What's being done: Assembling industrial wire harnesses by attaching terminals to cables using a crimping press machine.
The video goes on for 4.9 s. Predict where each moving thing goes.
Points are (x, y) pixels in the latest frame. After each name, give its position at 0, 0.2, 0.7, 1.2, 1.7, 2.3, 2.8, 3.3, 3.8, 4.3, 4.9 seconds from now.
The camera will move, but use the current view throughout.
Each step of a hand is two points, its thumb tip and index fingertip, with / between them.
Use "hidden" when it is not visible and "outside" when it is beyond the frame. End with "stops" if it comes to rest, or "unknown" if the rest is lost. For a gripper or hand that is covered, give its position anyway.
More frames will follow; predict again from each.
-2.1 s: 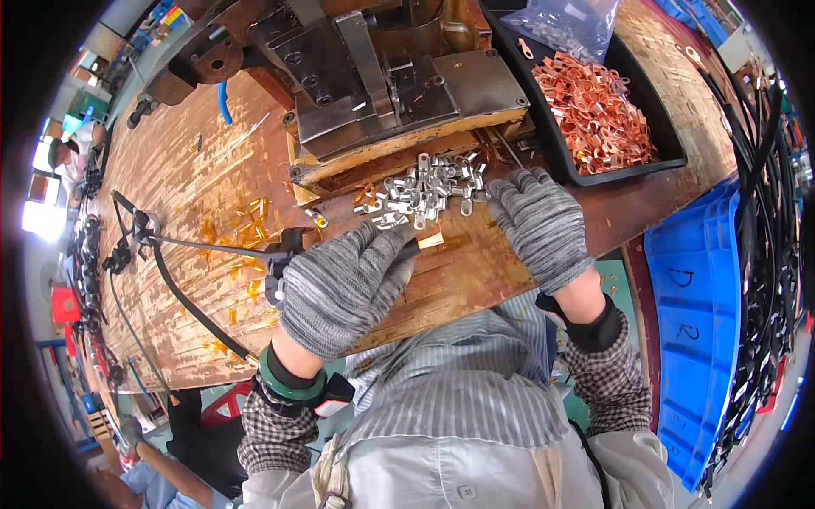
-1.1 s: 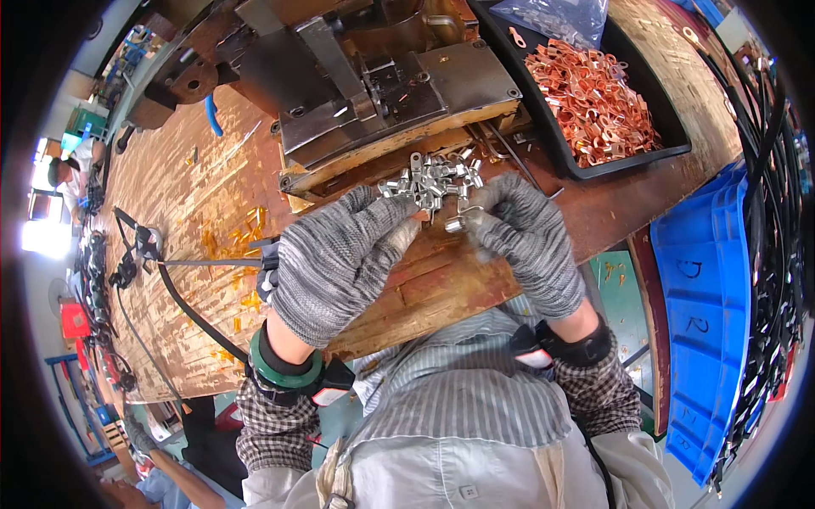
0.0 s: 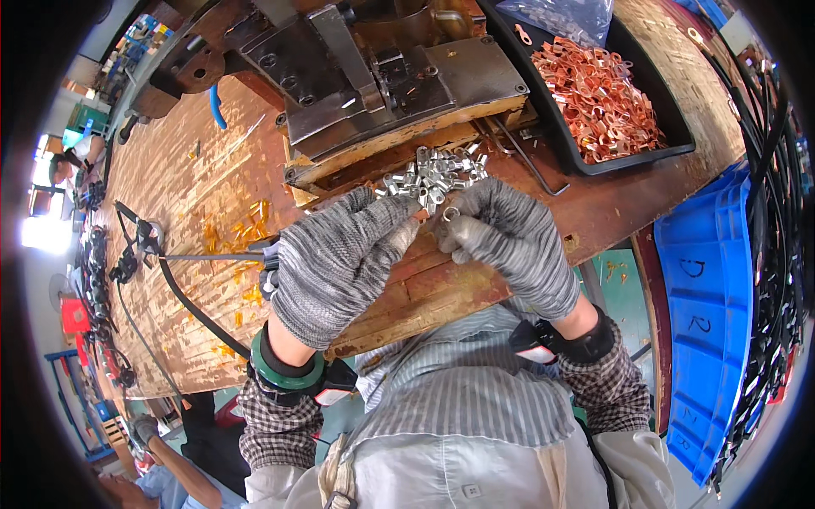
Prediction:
black cable harness with round connector: (271, 266) (270, 266) (269, 266) (274, 266) (280, 265) (282, 288) (277, 293) (206, 241) (216, 220) stops
silver ring terminal: (451, 214) (433, 211) (433, 220) (439, 218) (429, 229) (426, 256) (443, 235) (388, 133) (377, 100) (369, 89) (370, 89)
left hand: (398, 235)/(399, 211) (393, 230)/(393, 206) (392, 228)/(393, 204) (408, 239)/(408, 211) (416, 249)/(411, 213) (304, 348)/(242, 340) (306, 307)/(255, 277) (231, 232)/(193, 217) (230, 204)/(202, 206) stops
right hand: (457, 222)/(453, 221) (447, 224)/(443, 222) (446, 226)/(431, 208) (454, 212)/(435, 203) (452, 221)/(437, 207) (436, 248)/(422, 239) (458, 223)/(445, 218) (430, 117)/(414, 103) (402, 80)/(395, 77) (391, 71)/(391, 69) (396, 68)/(396, 69)

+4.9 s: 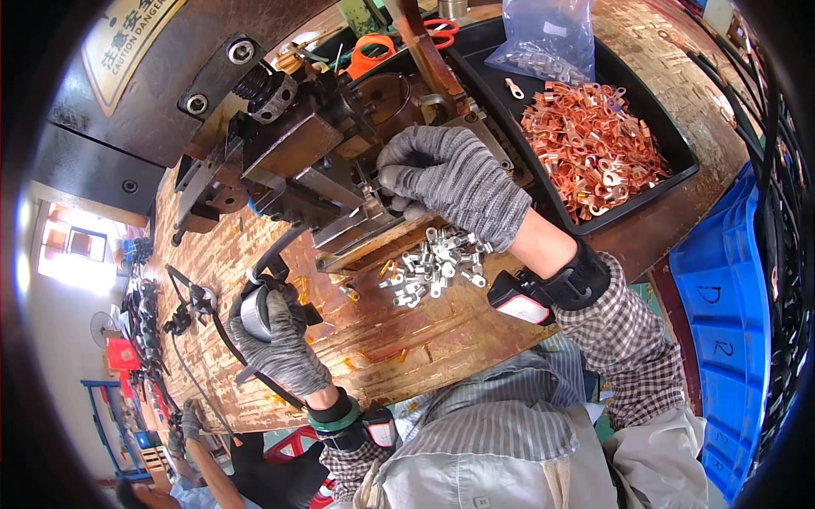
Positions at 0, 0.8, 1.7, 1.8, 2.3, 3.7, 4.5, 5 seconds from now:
black cable harness with round connector: (265, 307) (254, 326) (339, 452) (303, 422) (242, 357) (251, 365) stops
left hand: (272, 292)/(246, 292) (266, 311)/(239, 308) (328, 469)/(330, 460) (292, 433)/(298, 422) (335, 374)/(333, 331) (437, 322)/(439, 293) (453, 311)/(460, 284) (432, 318)/(432, 273)
right hand: (386, 173)/(387, 172) (555, 143)/(551, 133) (384, 431)/(354, 392) (435, 399)/(432, 352) (451, 363)/(452, 341) (590, 195)/(580, 176) (616, 164)/(619, 147) (578, 235)/(578, 219)

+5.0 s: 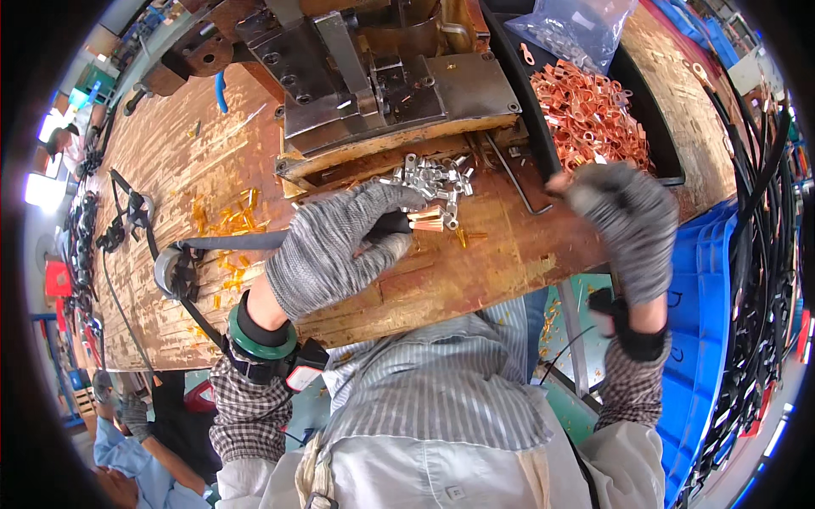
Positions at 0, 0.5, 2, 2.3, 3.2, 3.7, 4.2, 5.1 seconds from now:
black cable harness with round connector: (178, 271) (179, 270) (174, 268) (162, 264) (283, 128) (280, 123) (278, 130) (170, 260)
copper ring terminal: (558, 185) (481, 250) (423, 223) (406, 178) (385, 88) (384, 80) (381, 92) (485, 226)
left hand: (401, 248)/(412, 197) (394, 235)/(405, 209) (371, 247)/(371, 211) (297, 217)/(301, 210) (259, 152)/(263, 148) (261, 142)/(259, 143) (262, 144)/(262, 143) (189, 263)/(171, 246)
right hand: (577, 194)/(578, 179) (505, 261)/(496, 240) (449, 225)/(443, 206) (436, 176)/(428, 160) (409, 74)/(398, 65) (411, 68)/(405, 62) (533, 52)/(515, 49) (442, 221)/(433, 215)

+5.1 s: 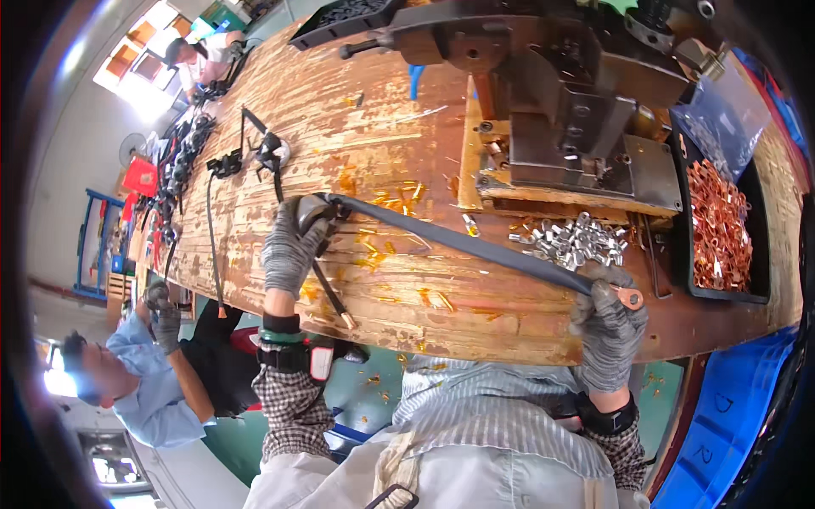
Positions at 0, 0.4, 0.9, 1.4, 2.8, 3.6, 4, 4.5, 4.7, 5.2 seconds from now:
black cable harness with round connector: (316, 219) (321, 238) (604, 391) hidden hidden hidden hidden hidden hidden hidden
black cable harness with round connector: (271, 151) (271, 151) hidden hidden (281, 147) (331, 252) (393, 241) (380, 234) (378, 232) (392, 233)
copper ring terminal: (630, 299) (753, 365) hidden hidden hidden hidden hidden hidden hidden hidden
left hand: (320, 225)/(302, 202) (319, 244)/(298, 213) (577, 408)/(593, 318) (563, 378)/(574, 324) (279, 144)/(253, 131) (294, 227)/(267, 201) (529, 326)/(539, 292) (550, 292)/(551, 262) (540, 292)/(549, 266) (554, 298)/(552, 267)
right hand: (601, 283)/(591, 275) (636, 383)/(659, 291) (667, 381)/(650, 353) unknown

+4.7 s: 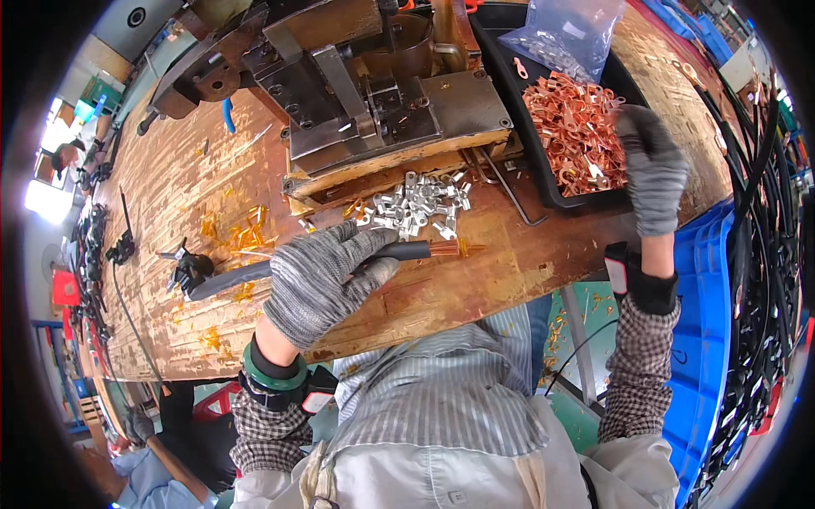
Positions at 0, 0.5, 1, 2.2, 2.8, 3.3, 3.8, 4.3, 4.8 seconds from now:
black cable harness with round connector: (192, 271) (191, 269) (189, 271) (291, 174) (268, 150) (264, 149) (260, 156) (264, 157) (189, 256)
copper ring terminal: hidden (456, 226) (440, 246) (403, 145) (375, 119) (374, 106) (371, 118) (371, 114) (437, 276)
left hand: (382, 267)/(382, 238) (389, 268)/(378, 239) (383, 272)/(376, 239) (274, 192)/(275, 187) (243, 176)/(244, 168) (242, 173)/(239, 164) (244, 174)/(239, 166) (243, 178)/(240, 166) (199, 277)/(192, 262)
right hand: (615, 126)/(618, 118) (488, 234)/(482, 209) (480, 245)/(470, 227) (431, 131)/(416, 122) (396, 107)/(383, 97) (394, 91)/(381, 89) (436, 80)/(430, 75) (523, 107)/(506, 103) (483, 272)/(475, 263)

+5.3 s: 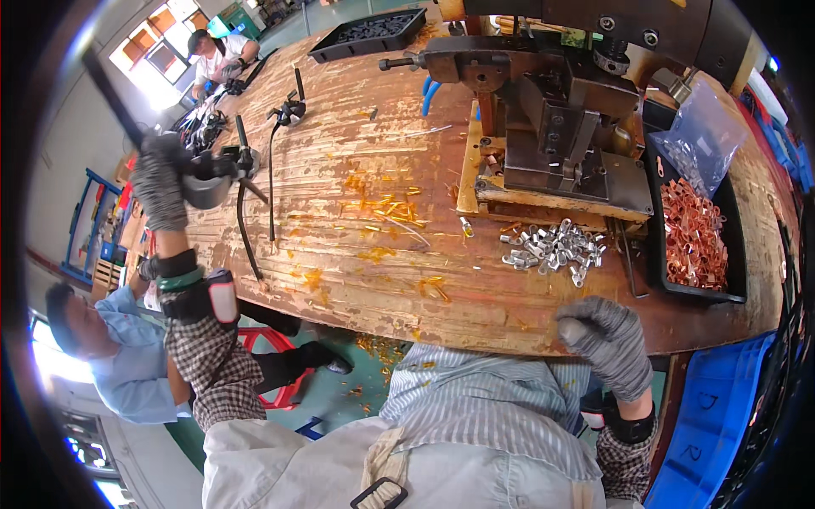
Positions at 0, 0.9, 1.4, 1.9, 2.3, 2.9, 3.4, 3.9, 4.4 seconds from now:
black cable harness with round connector: (206, 178) (391, 271) (395, 266) (395, 266) (398, 264) (396, 264) (399, 267) (394, 266) (396, 250)
silver ring terminal: hidden hidden hidden (547, 284) (533, 286) (529, 292) (520, 298) (512, 289) (557, 251)
left hand: (161, 142)/(171, 144) (304, 235)/(303, 229) (494, 294)/(498, 273) (494, 293)/(508, 273) (500, 297)/(510, 280) (505, 302)/(509, 282) (508, 314)/(512, 286) (388, 316)/(353, 287) (402, 273)/(370, 216)
right hand: (564, 328)/(561, 317) (497, 324)/(500, 303) (581, 273)/(590, 260) (551, 293)/(551, 278) (541, 296)/(531, 282) (540, 294)/(526, 284) (531, 305)/(525, 288) (526, 295)/(517, 283) (570, 258)/(559, 245)

